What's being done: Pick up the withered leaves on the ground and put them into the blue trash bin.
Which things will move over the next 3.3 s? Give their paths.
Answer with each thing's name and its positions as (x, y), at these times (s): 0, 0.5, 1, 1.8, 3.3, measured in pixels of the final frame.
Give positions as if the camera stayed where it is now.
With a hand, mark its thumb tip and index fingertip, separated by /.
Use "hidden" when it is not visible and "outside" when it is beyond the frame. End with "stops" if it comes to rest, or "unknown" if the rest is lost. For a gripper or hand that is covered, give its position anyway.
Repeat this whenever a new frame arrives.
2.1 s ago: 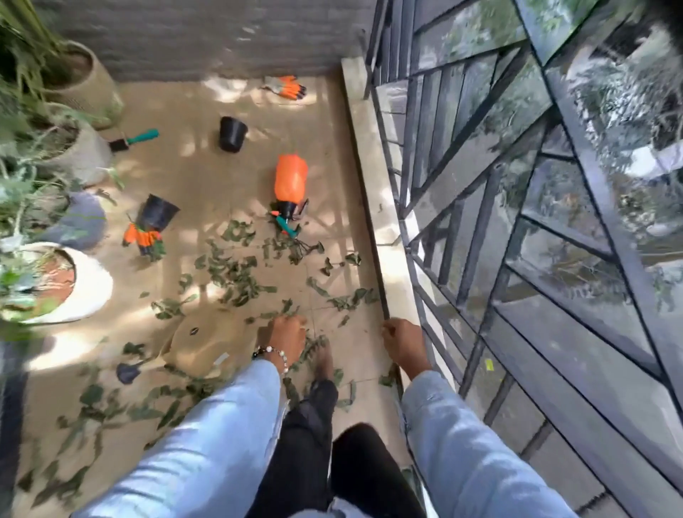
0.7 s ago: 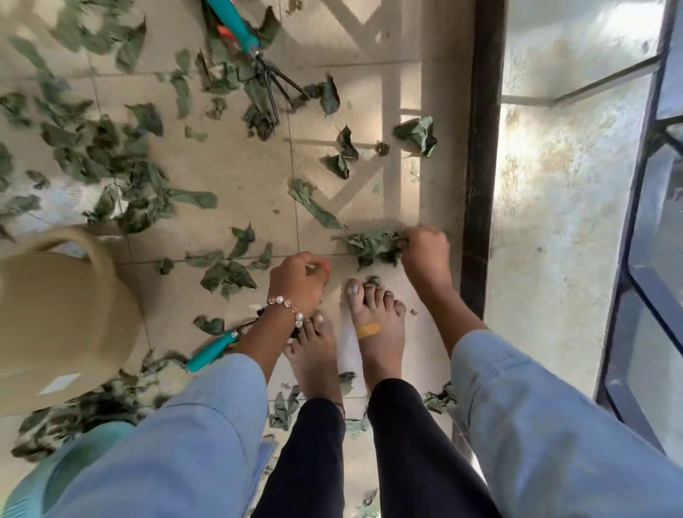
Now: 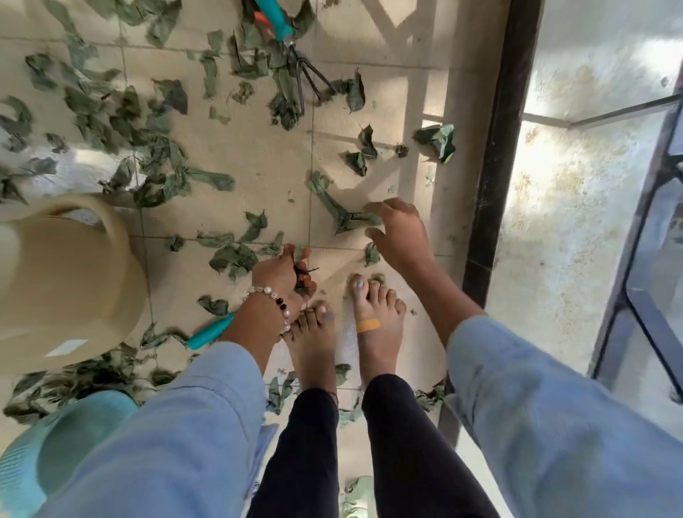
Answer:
bunch of withered green leaves: (302, 278) (298, 283) (308, 284) (284, 243) (289, 179)
left hand: (292, 248)/(310, 252) (295, 239)/(296, 264) (308, 258)/(314, 265) (263, 201)/(287, 222) (270, 140)/(289, 173)
right hand: (369, 230)/(369, 206) (372, 222)/(369, 213) (382, 241)/(376, 237) (331, 189)/(339, 182) (435, 126)/(438, 110)

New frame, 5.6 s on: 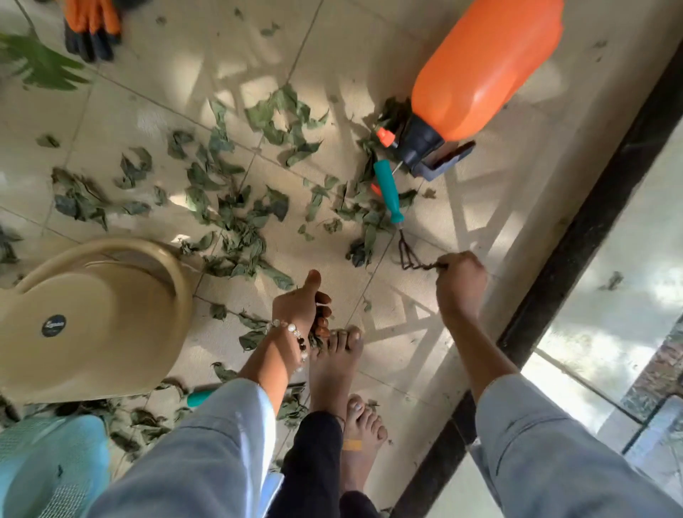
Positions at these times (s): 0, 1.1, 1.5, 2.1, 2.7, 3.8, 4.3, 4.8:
teal-handled three-prong hand rake: (396, 217) (387, 224) (412, 252) stops
bunch of withered green leaves: (318, 320) hidden hidden (373, 272) (375, 263) (304, 254) (294, 257) (307, 228)
right hand: (451, 269)/(441, 265) (393, 223)/(385, 202) (451, 217)/(444, 200) (474, 292)/(498, 279) (465, 220)/(467, 221) (407, 238)/(406, 229) (365, 228)/(357, 188) (335, 180)/(336, 171)

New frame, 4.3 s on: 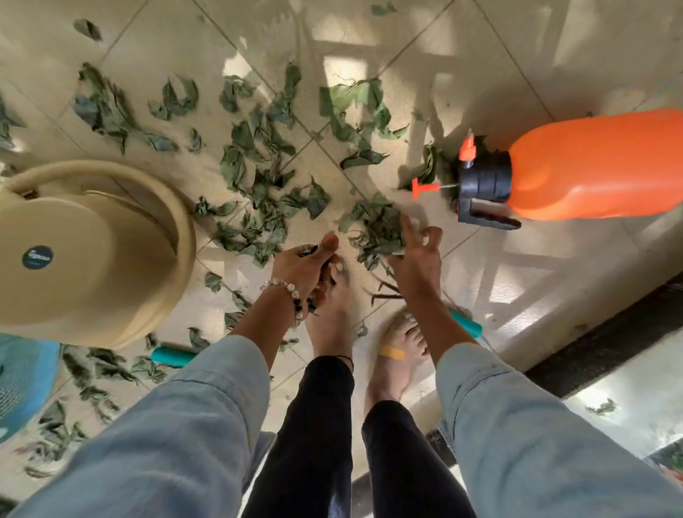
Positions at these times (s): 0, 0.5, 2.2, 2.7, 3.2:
orange pump spray bottle: (587, 169) (587, 189) (608, 217) stops
bunch of withered green leaves: (318, 276) (345, 257) (360, 235) (372, 225) (382, 216)
left hand: (339, 233)/(334, 262) (349, 206)/(346, 253) (357, 183)/(362, 221) unknown
right hand: (395, 261)/(404, 217) (394, 218)/(398, 209) (486, 164)/(503, 139) unknown

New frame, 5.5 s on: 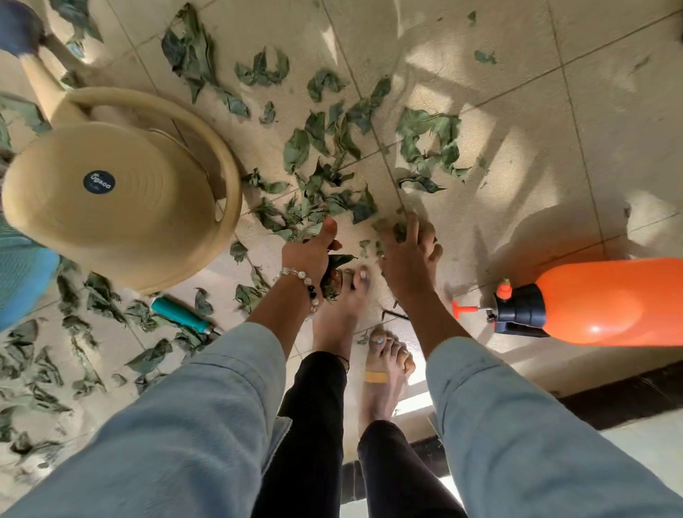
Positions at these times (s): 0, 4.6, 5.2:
bunch of withered green leaves: (333, 276) outside outside
left hand: (342, 215)/(342, 246) outside unknown
right hand: (385, 258)/(389, 222) outside unknown

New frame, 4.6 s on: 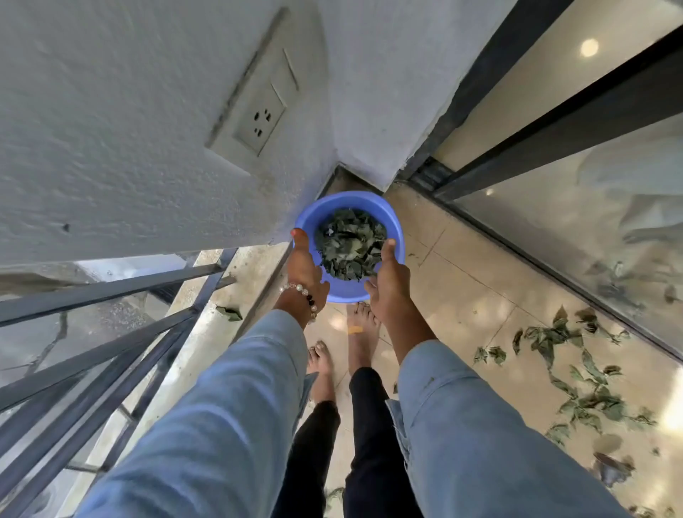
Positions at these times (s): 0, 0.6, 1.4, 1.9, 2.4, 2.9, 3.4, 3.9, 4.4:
left hand: (300, 230)/(311, 247) (359, 412)/(361, 403) outside outside outside outside outside outside outside
right hand: (388, 243)/(371, 257) (467, 437)/(434, 453) outside outside outside outside outside outside outside

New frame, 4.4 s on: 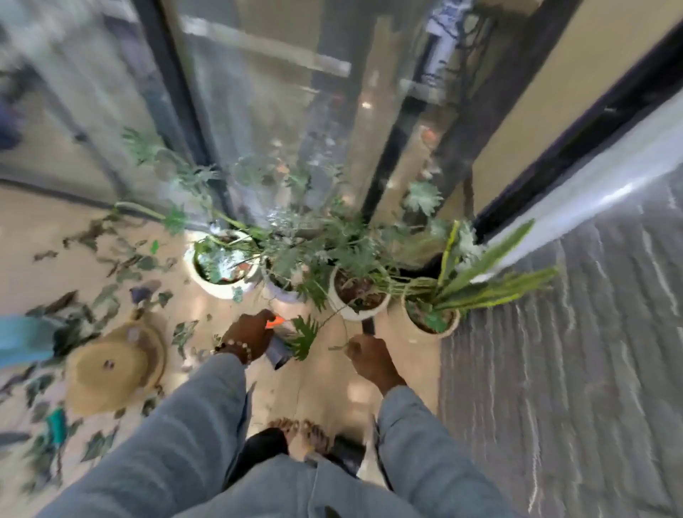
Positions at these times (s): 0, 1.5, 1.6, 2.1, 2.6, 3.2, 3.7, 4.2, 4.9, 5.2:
bunch of withered green leaves: (215, 429) (215, 429) (215, 435) (216, 460) (219, 472) (227, 458) (226, 478) (227, 480) (195, 451) (184, 429)
left hand: (272, 330)/(273, 317) (203, 472)/(203, 472) (204, 468)/(206, 470) (205, 456)/(210, 451) (198, 473)/(216, 461) (209, 462)/(219, 457) (209, 470)/(219, 470) (219, 471)/(219, 468) (177, 448)/(192, 440) (166, 426)/(180, 429)
right hand: (350, 346)/(350, 353) (218, 442)/(214, 441) (222, 444)/(212, 442) (214, 448)/(208, 456) (230, 416)/(227, 418) (215, 448)/(209, 453) (244, 419)/(242, 414) (234, 422)/(235, 421) (201, 445)/(201, 450) (185, 425)/(179, 424)

